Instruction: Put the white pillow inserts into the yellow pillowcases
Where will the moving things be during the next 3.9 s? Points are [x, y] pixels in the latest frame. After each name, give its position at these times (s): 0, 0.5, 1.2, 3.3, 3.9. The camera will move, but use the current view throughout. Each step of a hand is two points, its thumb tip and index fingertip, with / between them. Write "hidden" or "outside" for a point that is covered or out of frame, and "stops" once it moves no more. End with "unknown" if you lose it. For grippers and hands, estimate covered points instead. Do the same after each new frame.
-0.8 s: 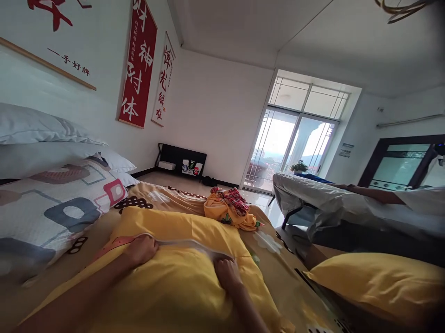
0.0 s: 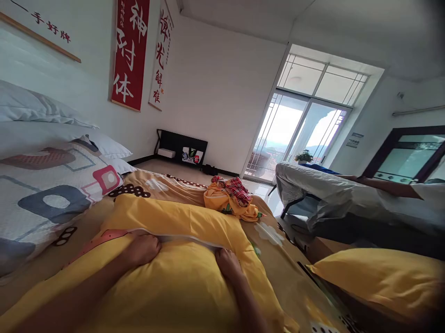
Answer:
pillow in yellow rabbit-print pillowcase: [170, 268] [171, 266] [165, 256] [174, 257] [165, 256]
left hand: [157, 243]/[154, 252] [160, 244]/[160, 252] [137, 243]/[140, 243] unknown
right hand: [220, 252]/[218, 257] [222, 254]/[217, 259] [223, 250]/[219, 255] [112, 251]/[117, 239] [131, 268]/[124, 255]

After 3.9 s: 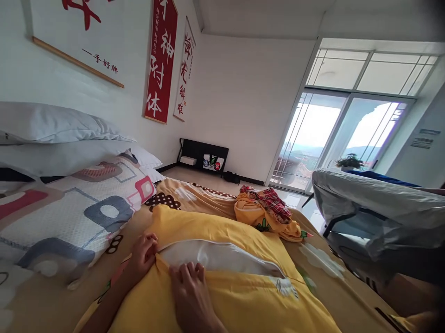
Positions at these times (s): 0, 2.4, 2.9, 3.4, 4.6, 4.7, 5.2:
pillow in yellow rabbit-print pillowcase: [209, 277] [219, 264] [208, 247] [217, 253] [224, 255] [225, 255] [227, 253]
left hand: [155, 250]/[158, 249] [252, 260]/[241, 264] [275, 280]/[272, 286] [287, 294]/[289, 291] [299, 290]/[300, 299] [300, 277]/[307, 292] [296, 282]/[300, 288]
right hand: [177, 287]/[171, 272] [284, 285]/[286, 286] [290, 283]/[288, 286] [305, 293]/[286, 280] [300, 285]/[305, 293] [299, 282]/[304, 289] [301, 276]/[306, 284]

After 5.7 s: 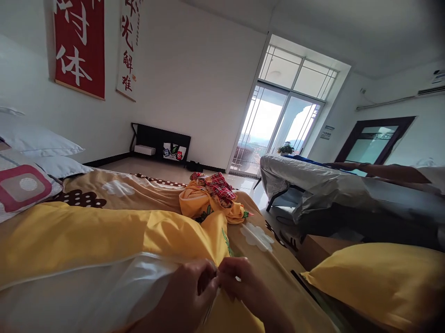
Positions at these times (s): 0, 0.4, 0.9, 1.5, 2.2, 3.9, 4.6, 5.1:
pillow in yellow rabbit-print pillowcase: [122, 271] [123, 271] [121, 272] [121, 274] [131, 281] [81, 317] [88, 297] [87, 302]
left hand: [219, 275]/[217, 286] [219, 272]/[218, 284] [215, 262]/[209, 283] [208, 269]/[204, 288] [189, 268]/[184, 285] outside outside outside
right hand: [215, 275]/[223, 287] [216, 272]/[225, 283] [223, 272]/[218, 263] [213, 268]/[217, 285] [225, 269]/[230, 281] [207, 259]/[201, 242] outside outside

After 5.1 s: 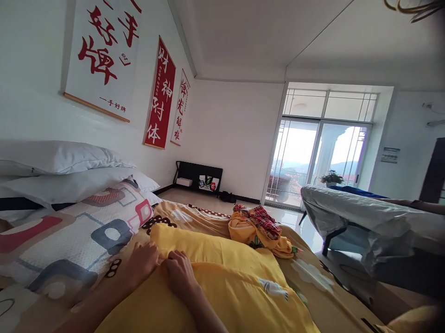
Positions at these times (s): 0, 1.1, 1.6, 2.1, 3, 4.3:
pillow in yellow rabbit-print pillowcase: [205, 282] [213, 286] [220, 283] [241, 296] [237, 276] [251, 294]
left hand: [155, 254]/[155, 259] [155, 268]/[154, 260] unknown
right hand: [168, 272]/[163, 272] [280, 299]/[281, 290] [309, 286]/[306, 290] [324, 311]/[315, 296] [266, 268]/[265, 264] [274, 303]/[269, 284]

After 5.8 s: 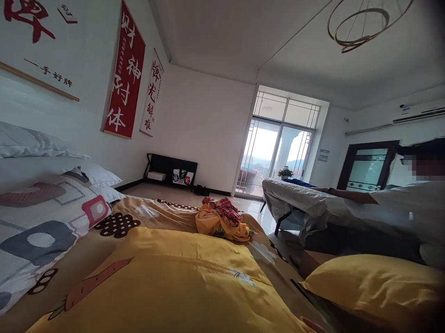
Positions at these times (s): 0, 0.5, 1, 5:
pillow in yellow rabbit-print pillowcase: [177, 284] [177, 284] [177, 284] [199, 317]

